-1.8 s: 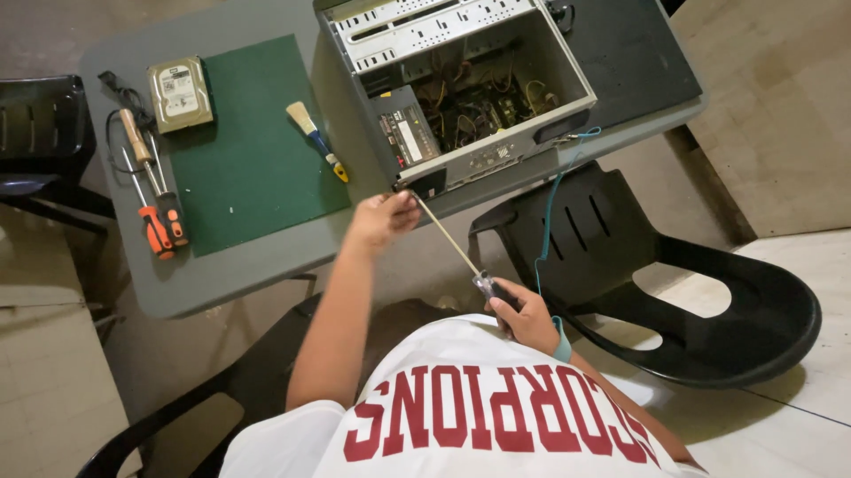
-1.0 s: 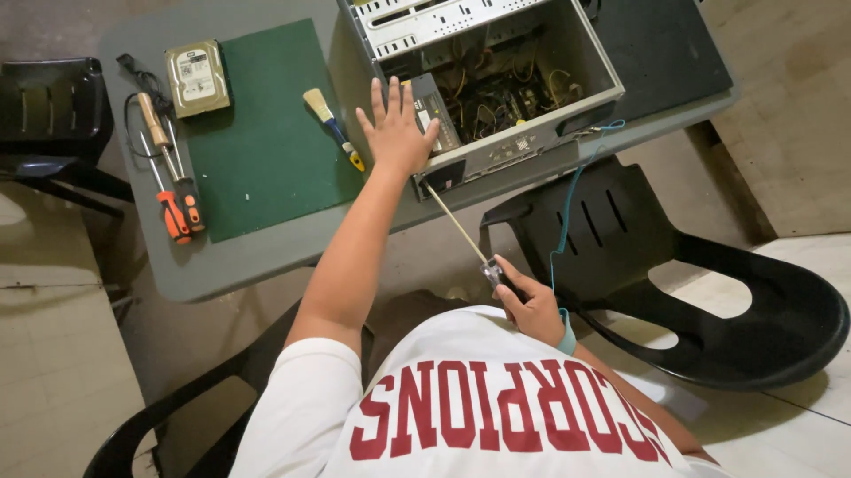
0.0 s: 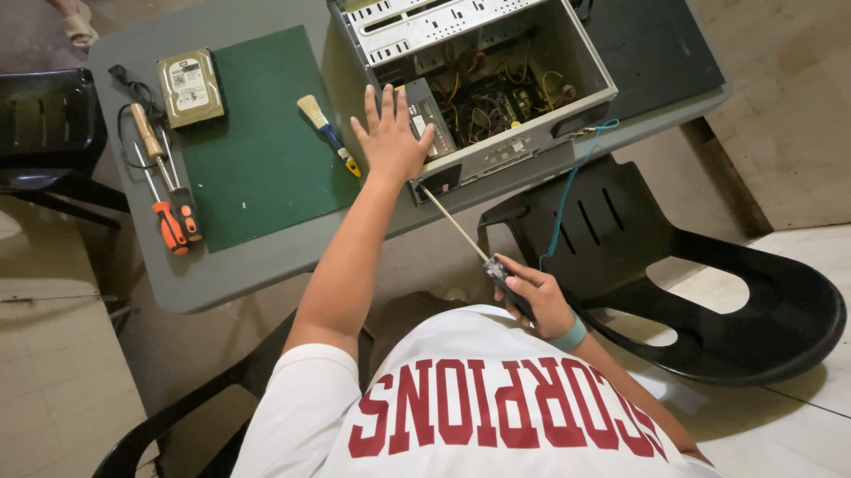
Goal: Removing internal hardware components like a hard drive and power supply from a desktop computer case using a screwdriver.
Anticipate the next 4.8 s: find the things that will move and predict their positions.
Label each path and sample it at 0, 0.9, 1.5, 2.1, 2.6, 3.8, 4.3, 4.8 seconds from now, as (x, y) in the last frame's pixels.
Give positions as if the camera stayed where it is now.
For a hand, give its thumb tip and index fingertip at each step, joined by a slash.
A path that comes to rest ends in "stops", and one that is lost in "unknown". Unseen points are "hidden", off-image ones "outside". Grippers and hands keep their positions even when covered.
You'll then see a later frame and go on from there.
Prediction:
long screwdriver with clear and black handle: (485, 260) (486, 259) (484, 260) (483, 258) (494, 262) (513, 263) (505, 265) (501, 278)
left hand: (433, 124)/(400, 90) (433, 123)/(400, 90) (433, 122)/(400, 89) (425, 117)/(407, 94) (414, 189)/(414, 186) (414, 194)/(412, 212) (431, 227)/(424, 228) (426, 156)/(405, 181)
right hand: (509, 278)/(498, 255) (502, 290)/(503, 262) (499, 297)/(504, 265) (498, 292)/(498, 268) (508, 299)/(513, 272) (527, 298)/(531, 273) (518, 301)/(524, 276) (522, 302)/(514, 286)

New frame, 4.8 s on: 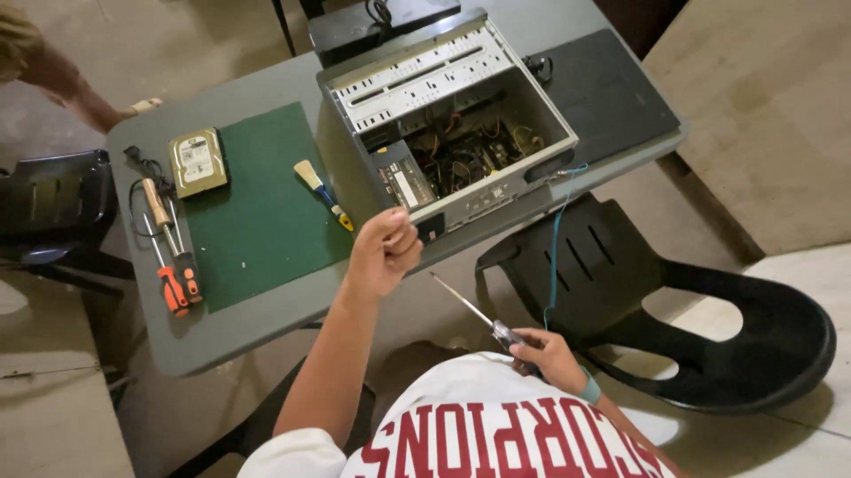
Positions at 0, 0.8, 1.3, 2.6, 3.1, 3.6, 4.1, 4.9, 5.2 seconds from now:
long screwdriver with clear and black handle: (491, 324) (480, 321) (504, 311) (483, 291) stops
left hand: (404, 216)/(386, 239) outside (416, 166)/(425, 155) (427, 185)/(428, 184) stops
right hand: (512, 348)/(505, 332) (499, 341)/(493, 329) (511, 331)/(506, 323) (488, 312)/(497, 297) stops

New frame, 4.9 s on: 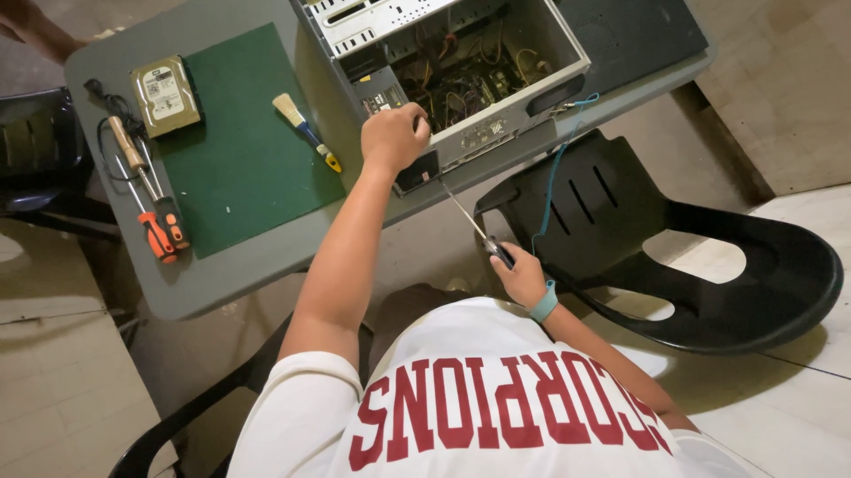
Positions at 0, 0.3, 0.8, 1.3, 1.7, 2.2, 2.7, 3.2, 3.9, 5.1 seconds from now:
right hand: (488, 256)/(495, 243) (489, 252)/(496, 242) (498, 254)/(493, 253) (492, 263)/(504, 241) (514, 256)/(498, 240) (495, 265)/(488, 261) (501, 266)/(513, 247) (500, 265)/(508, 243) (503, 264)/(511, 247) (489, 266)/(493, 252)

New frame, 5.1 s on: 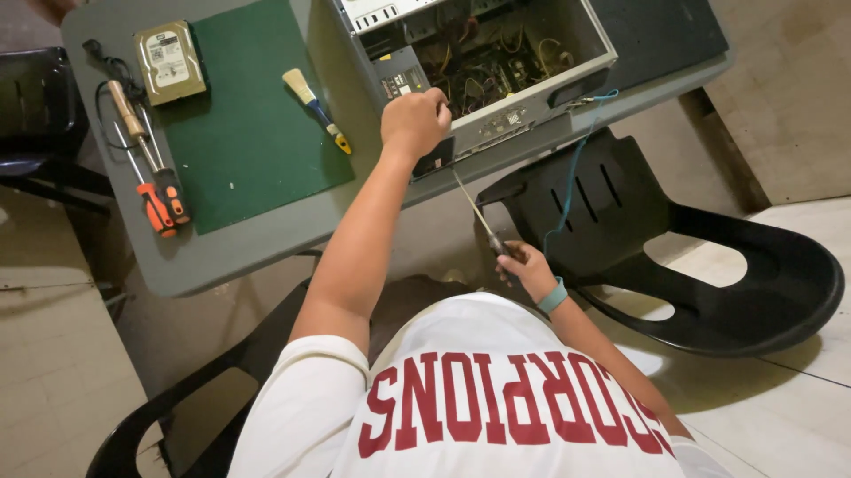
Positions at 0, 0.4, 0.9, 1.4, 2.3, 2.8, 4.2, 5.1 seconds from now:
left hand: (442, 109)/(441, 108) (440, 109)/(441, 107) (438, 105)/(438, 107) (436, 104)/(434, 111) (438, 102)/(433, 111) (440, 106)/(434, 109) (421, 82)/(397, 54) (423, 89)/(408, 62)
right hand: (497, 257)/(500, 244) (499, 251)/(505, 243) (492, 261)/(504, 239) (505, 246)/(507, 237) (496, 257)/(508, 239) (512, 245)/(509, 237) (495, 254)/(508, 242) (503, 251)/(517, 228)

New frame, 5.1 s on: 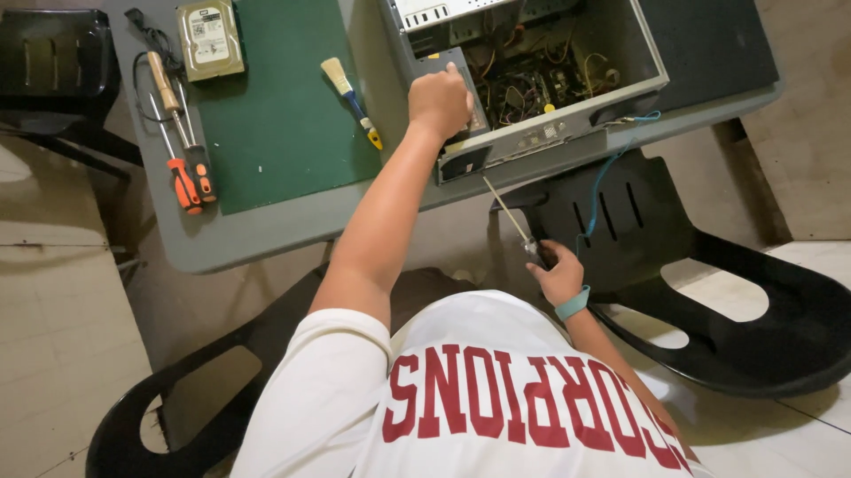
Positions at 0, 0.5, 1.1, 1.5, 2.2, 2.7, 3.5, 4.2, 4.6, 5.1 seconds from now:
long screwdriver with clear and black handle: (524, 239) (517, 242) (514, 241) (520, 238) (518, 238) (512, 238) (481, 238) (536, 251) (598, 96) (580, 88)
left hand: (466, 92)/(453, 63) (465, 92)/(454, 63) (459, 88)/(447, 58) (459, 87)/(449, 58) (454, 86)/(446, 60) (450, 88)/(443, 58) (452, 78)/(439, 50) (399, 150)/(404, 140) (476, 176)/(471, 180) (471, 168)/(465, 185)
right hand: (526, 263)/(542, 241) (528, 261)/(526, 248) (520, 262)/(527, 249) (522, 261)/(535, 243) (535, 253)/(530, 248) (523, 258)/(528, 248) (481, 262)/(488, 236) (525, 268)/(523, 256) (584, 107)/(579, 101) (565, 97)/(565, 97)

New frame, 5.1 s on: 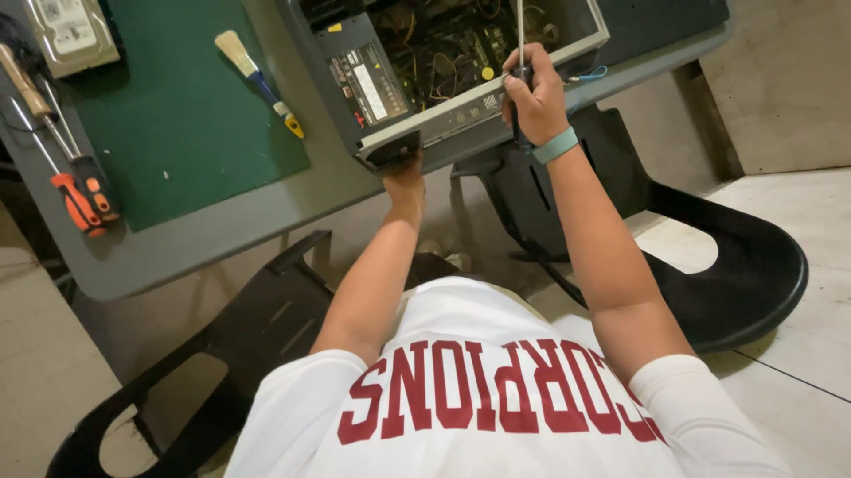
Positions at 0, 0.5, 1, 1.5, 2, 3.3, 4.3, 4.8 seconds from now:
long screwdriver with clear and black handle: (521, 60) (517, 59) (526, 42) (541, 62) (550, 58) (548, 73) stops
left hand: (420, 147)/(415, 166) (413, 161)/(411, 186) (357, 220)/(357, 215) (224, 178)/(231, 172) (173, 102)/(188, 122) (216, 90)/(226, 89) (166, 54)/(191, 47) (161, 56)/(168, 22)
right hand: (505, 71)/(505, 71) (502, 72)/(502, 73) (507, 81)/(507, 71) (515, 90)/(521, 83) (518, 84)/(524, 86) (515, 82)/(524, 89) (518, 82)/(524, 85) (523, 84)/(527, 82)

